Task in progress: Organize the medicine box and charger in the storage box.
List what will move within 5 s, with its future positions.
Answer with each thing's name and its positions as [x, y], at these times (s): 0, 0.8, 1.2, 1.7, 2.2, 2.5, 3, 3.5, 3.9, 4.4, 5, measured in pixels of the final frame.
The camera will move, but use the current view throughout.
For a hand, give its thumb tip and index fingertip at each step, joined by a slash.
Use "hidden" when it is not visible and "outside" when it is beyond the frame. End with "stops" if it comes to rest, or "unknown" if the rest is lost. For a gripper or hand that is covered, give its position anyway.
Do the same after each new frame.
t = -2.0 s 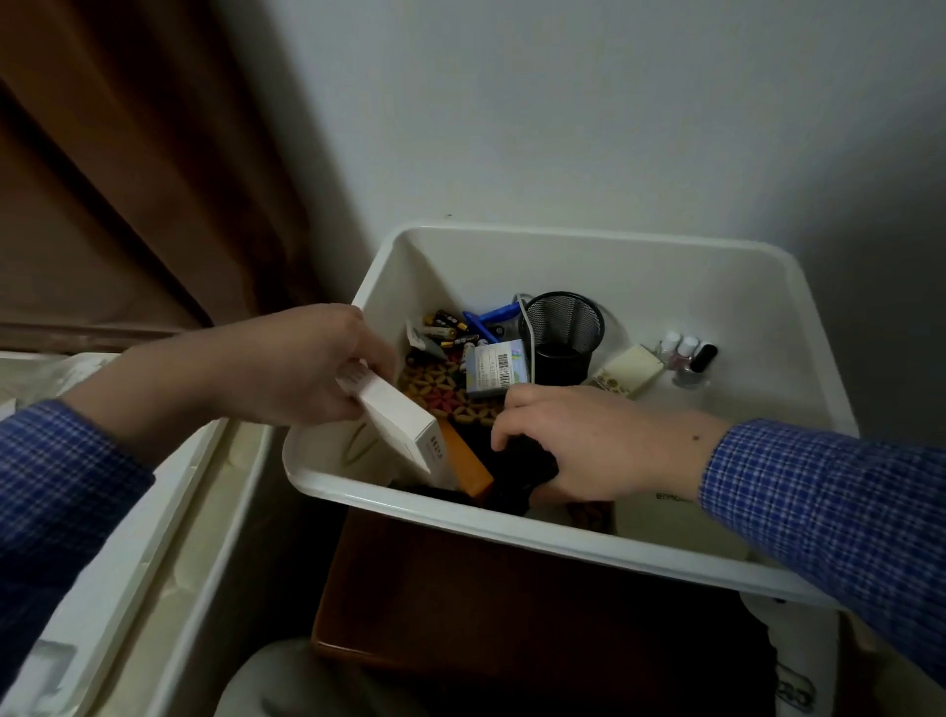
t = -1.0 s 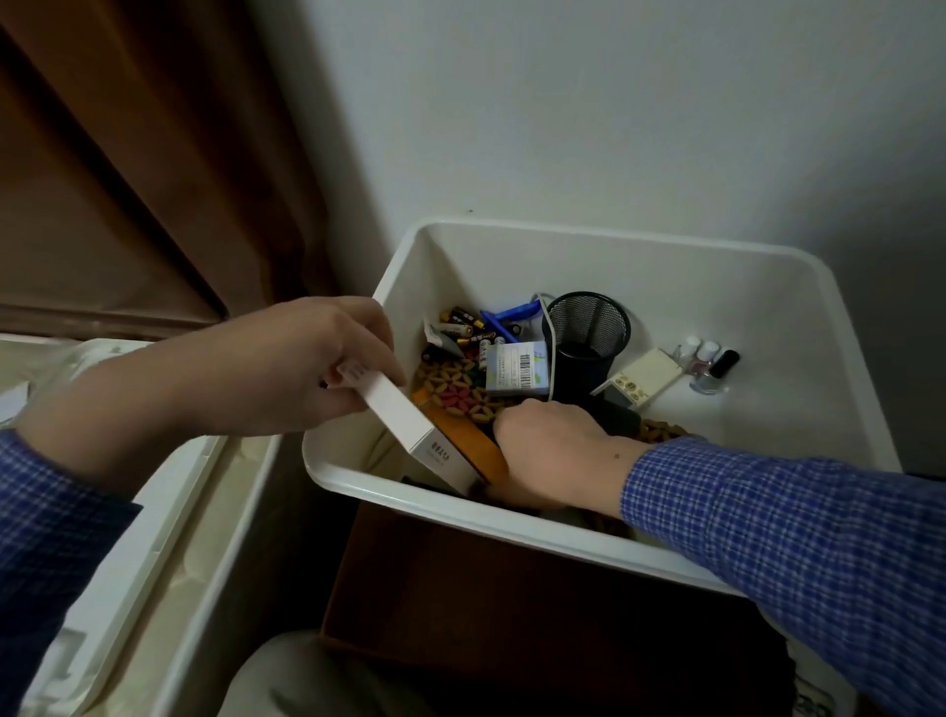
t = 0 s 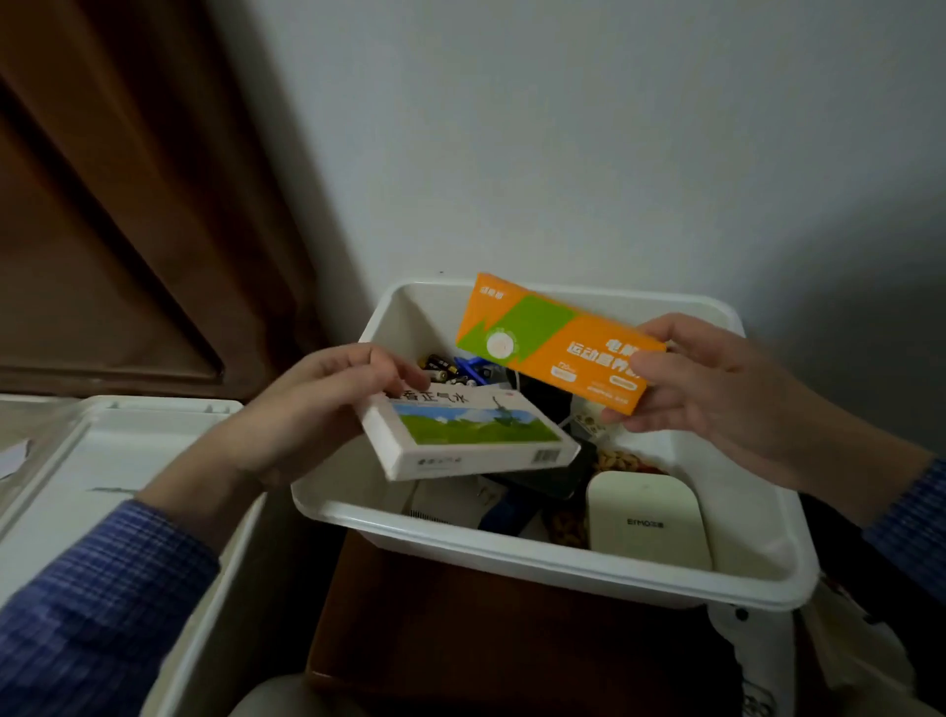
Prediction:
white and green medicine box: [466, 430] [476, 387] [478, 398] [471, 370] [467, 336] [422, 317] [439, 336] [439, 332] [396, 296] [400, 301] [394, 295]
orange medicine box: [557, 343] [538, 384] [502, 382] [527, 357] [489, 320] [395, 302] [415, 322] [413, 323] [357, 289] [367, 293] [356, 288]
black pouch: [547, 479] [547, 479] [547, 479] [547, 479] [547, 479] [512, 461] [504, 461] [594, 512] [615, 518] stops
woven flower-pattern trivet: [438, 432] [438, 432] [438, 432] [438, 432] [438, 432] [438, 432] [438, 432] [438, 432] [438, 432] [415, 421] [489, 352]
left hand: [399, 396]/[403, 401] [441, 358]/[446, 349] [429, 344]/[439, 345] [448, 371]/[433, 366] [486, 338]/[482, 327] [394, 313]/[415, 318] [416, 330]/[431, 332] [416, 330]/[432, 328] [359, 295]/[390, 292] [376, 304]/[405, 304] [360, 295]/[390, 296]
right hand: [623, 366]/[615, 359] [594, 367]/[587, 335] [561, 344]/[564, 331] [549, 303]/[560, 322] [558, 254]/[586, 266] [526, 484]/[548, 456] [525, 504]/[531, 444] [663, 534]/[613, 491] [487, 464]/[498, 414] [461, 459]/[464, 408] [531, 343]/[531, 353]

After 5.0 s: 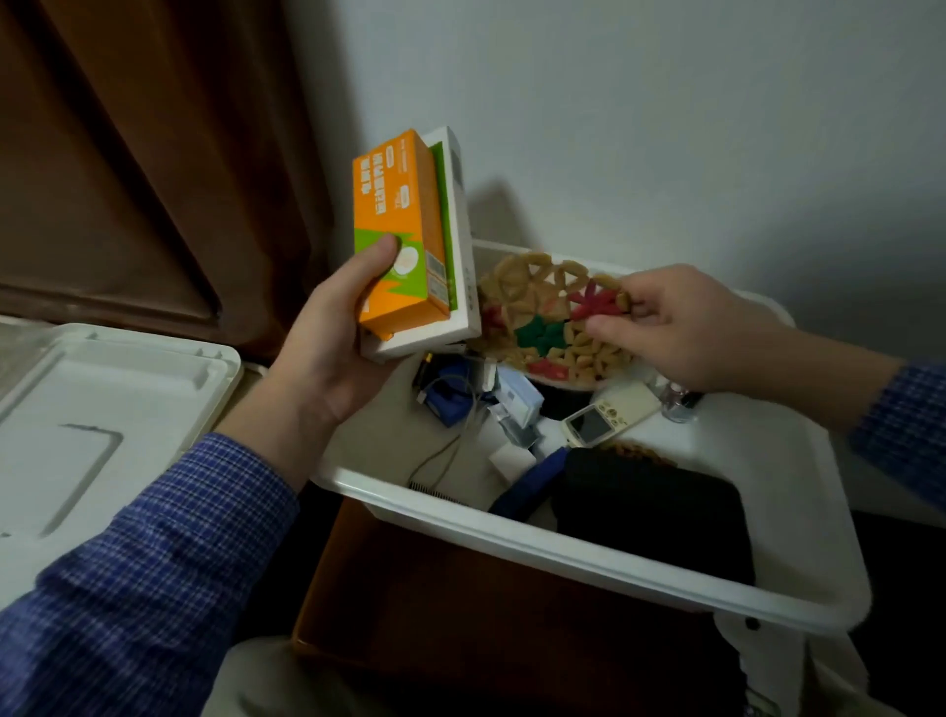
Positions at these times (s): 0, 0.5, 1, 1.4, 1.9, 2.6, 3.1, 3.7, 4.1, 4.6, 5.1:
white and green medicine box: [435, 248] [455, 266] [452, 267] [473, 291] [480, 312] [426, 289] [440, 372] [448, 340] hidden hidden hidden
orange medicine box: [399, 234] [432, 251] [427, 246] [462, 268] [469, 287] [456, 320] [470, 396] [465, 381] [443, 417] [440, 453] [428, 487]
woven flower-pattern trivet: [551, 325] [655, 435] [657, 495] stops
white data cable: [470, 418] [470, 418] [470, 418] [470, 418] [470, 418] [470, 418] [470, 418] [470, 418] [470, 418] [470, 418] [507, 423]
black comb: [436, 492] [436, 492] [436, 492] [410, 500] [437, 512] [499, 501] stops
left hand: [399, 243]/[428, 249] [422, 259]/[445, 266] [414, 267]/[437, 266] [447, 293]/[471, 293] [466, 307]/[468, 310] [465, 358]/[408, 319] [454, 457]/[413, 401] [467, 420]/[415, 377] [455, 415]/[414, 345] [427, 434]/[459, 370] [454, 435]/[437, 407]
right hand: [580, 321]/[577, 333] [666, 392]/[684, 406] [657, 461]/[669, 437] [423, 511]/[418, 467] [457, 522]/[465, 509] [533, 415]/[521, 405] [478, 416]/[436, 344] [466, 403]/[443, 318] [424, 436]/[381, 356] [493, 403]/[485, 392] [533, 435]/[537, 431]

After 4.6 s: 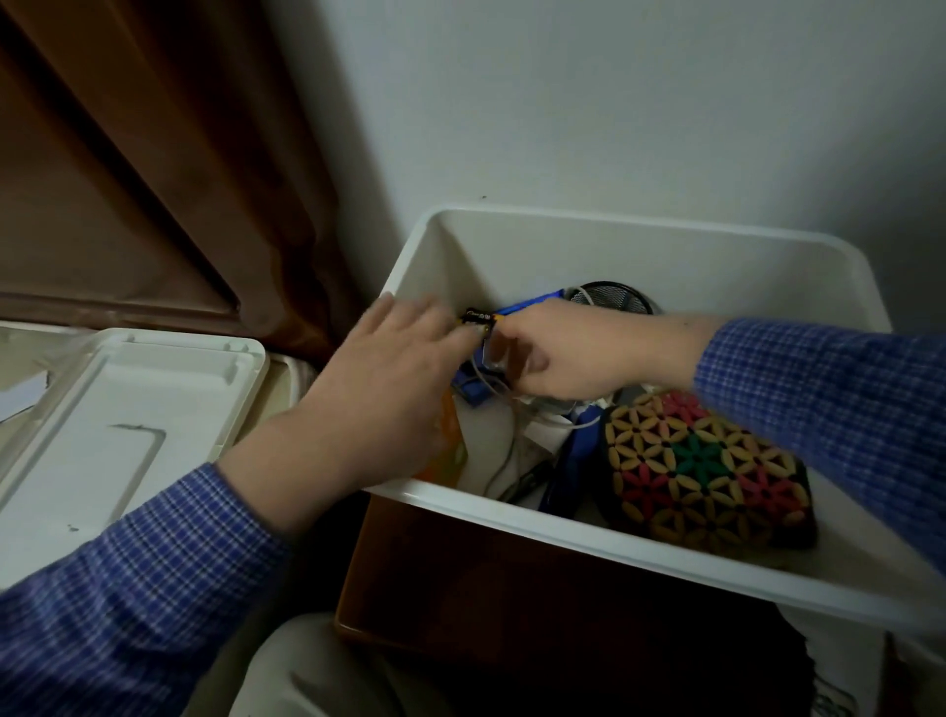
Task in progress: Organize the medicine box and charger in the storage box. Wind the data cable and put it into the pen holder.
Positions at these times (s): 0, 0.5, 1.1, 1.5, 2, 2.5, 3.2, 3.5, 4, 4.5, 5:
orange medicine box: [448, 446] [435, 480] stops
white data cable: [525, 411] [529, 400] [525, 393] [541, 261] outside hidden [735, 294] [639, 360] [653, 334] [447, 134] [932, 432]
left hand: [445, 419]/[475, 348] [475, 418]/[455, 389] [444, 395]/[451, 416] [491, 419]/[482, 428] [508, 384]/[496, 391] [523, 75]/[549, 5] [561, 74]/[639, 107] [461, 89]/[545, 169] [646, 138]/[700, 137] [492, 189]/[550, 328] [811, 474]/[692, 641]
right hand: [517, 380]/[507, 369] [563, 411]/[566, 407] [548, 401]/[556, 399] [551, 251]/[546, 267] outside unknown

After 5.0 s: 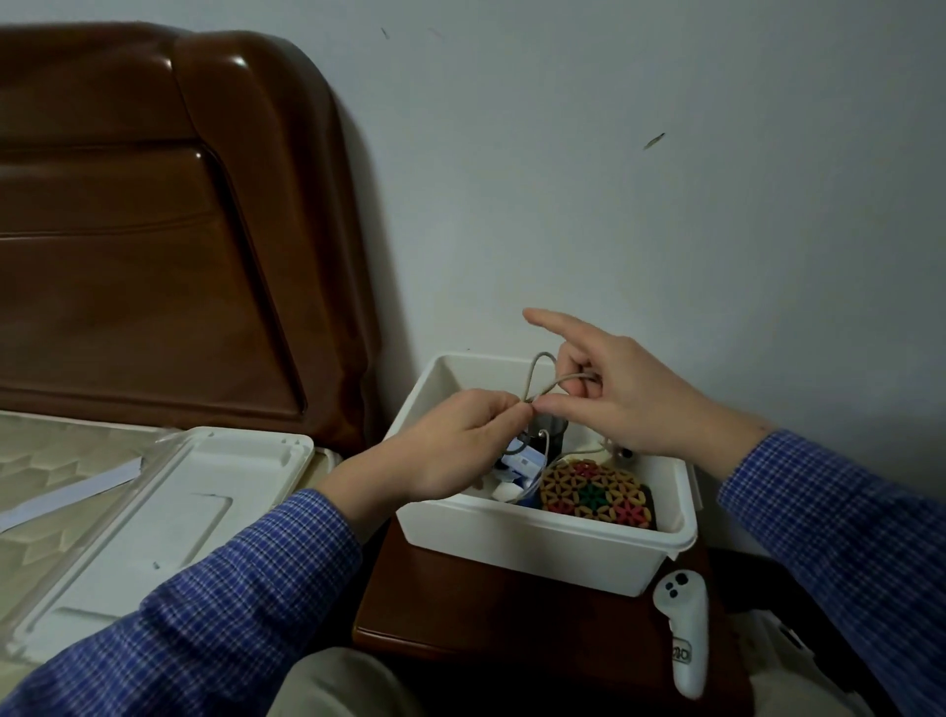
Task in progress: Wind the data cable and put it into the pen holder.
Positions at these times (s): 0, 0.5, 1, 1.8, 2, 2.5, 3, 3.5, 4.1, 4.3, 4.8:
white data cable: [544, 387] [534, 396] [539, 409] [524, 403] [513, 413] [517, 390] [530, 396] [521, 394] [466, 371] [452, 395] [394, 344]
left hand: [533, 402]/[513, 444] [524, 404]/[507, 438] [513, 407]/[503, 444] [488, 416]/[465, 438] [467, 426]/[448, 444] [538, 385]/[504, 441] [527, 395]/[517, 445] [530, 380]/[512, 418] [473, 345]/[486, 373] [397, 319]/[423, 342] [320, 252]/[339, 276]
right hand: [536, 399]/[523, 312] [544, 385]/[555, 395] [552, 395]/[585, 408] [559, 367]/[554, 373] [546, 376]/[532, 385] [528, 383]/[518, 387] [532, 382]/[519, 385] [523, 376]/[516, 377] [501, 400]/[484, 426] [485, 439]/[497, 481] [508, 455]/[525, 490]

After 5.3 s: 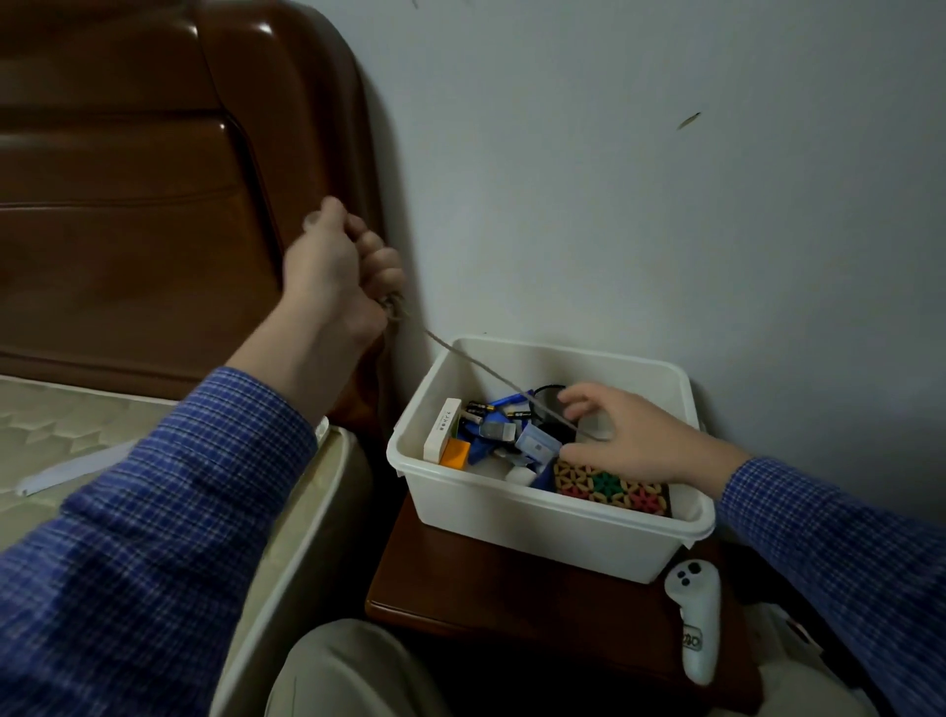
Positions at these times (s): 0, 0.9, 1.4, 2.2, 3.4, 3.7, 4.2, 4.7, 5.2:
white data cable: [396, 310] [505, 341] [546, 345] [509, 313] [530, 372] [538, 382] [543, 361] [505, 336] [546, 417]
left hand: [337, 204]/[352, 232] [520, 328]/[516, 364] [567, 340]/[540, 386] [506, 292]/[524, 331] [554, 308]/[535, 404] [590, 417]/[528, 436] [581, 390]/[562, 419] [495, 367]/[523, 357] [538, 406]/[548, 409]
right hand: [557, 442]/[555, 401] [511, 391]/[524, 398] [548, 318]/[556, 322] [546, 328]/[530, 347] [513, 392]/[572, 386] [529, 360]/[558, 364] [561, 334]/[557, 349] [558, 399]/[550, 417] [546, 410]/[551, 417]

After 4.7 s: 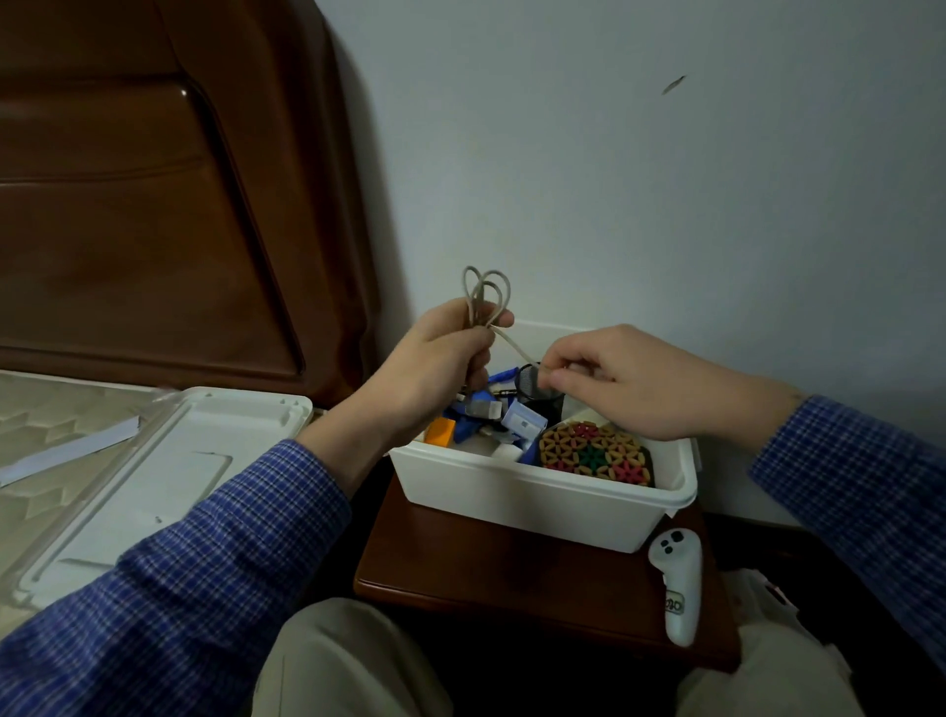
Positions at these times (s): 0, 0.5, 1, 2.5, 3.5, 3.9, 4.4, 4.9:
white data cable: [486, 308] [528, 389] [552, 317] [549, 327] [539, 331] [548, 330] [549, 333] [538, 342]
left hand: [476, 340]/[505, 330] [521, 379]/[531, 382] [543, 330]/[526, 322] [539, 319]/[543, 355] [526, 315]/[550, 337] [535, 321]/[551, 340] [533, 328]/[546, 345] [538, 338]/[548, 356]
right hand: [540, 370]/[533, 389] [527, 380]/[532, 387] [555, 332]/[556, 330] [567, 311]/[548, 308] [557, 337]/[549, 305] [573, 339]/[566, 325] [580, 338]/[564, 324] [538, 364]/[543, 360]

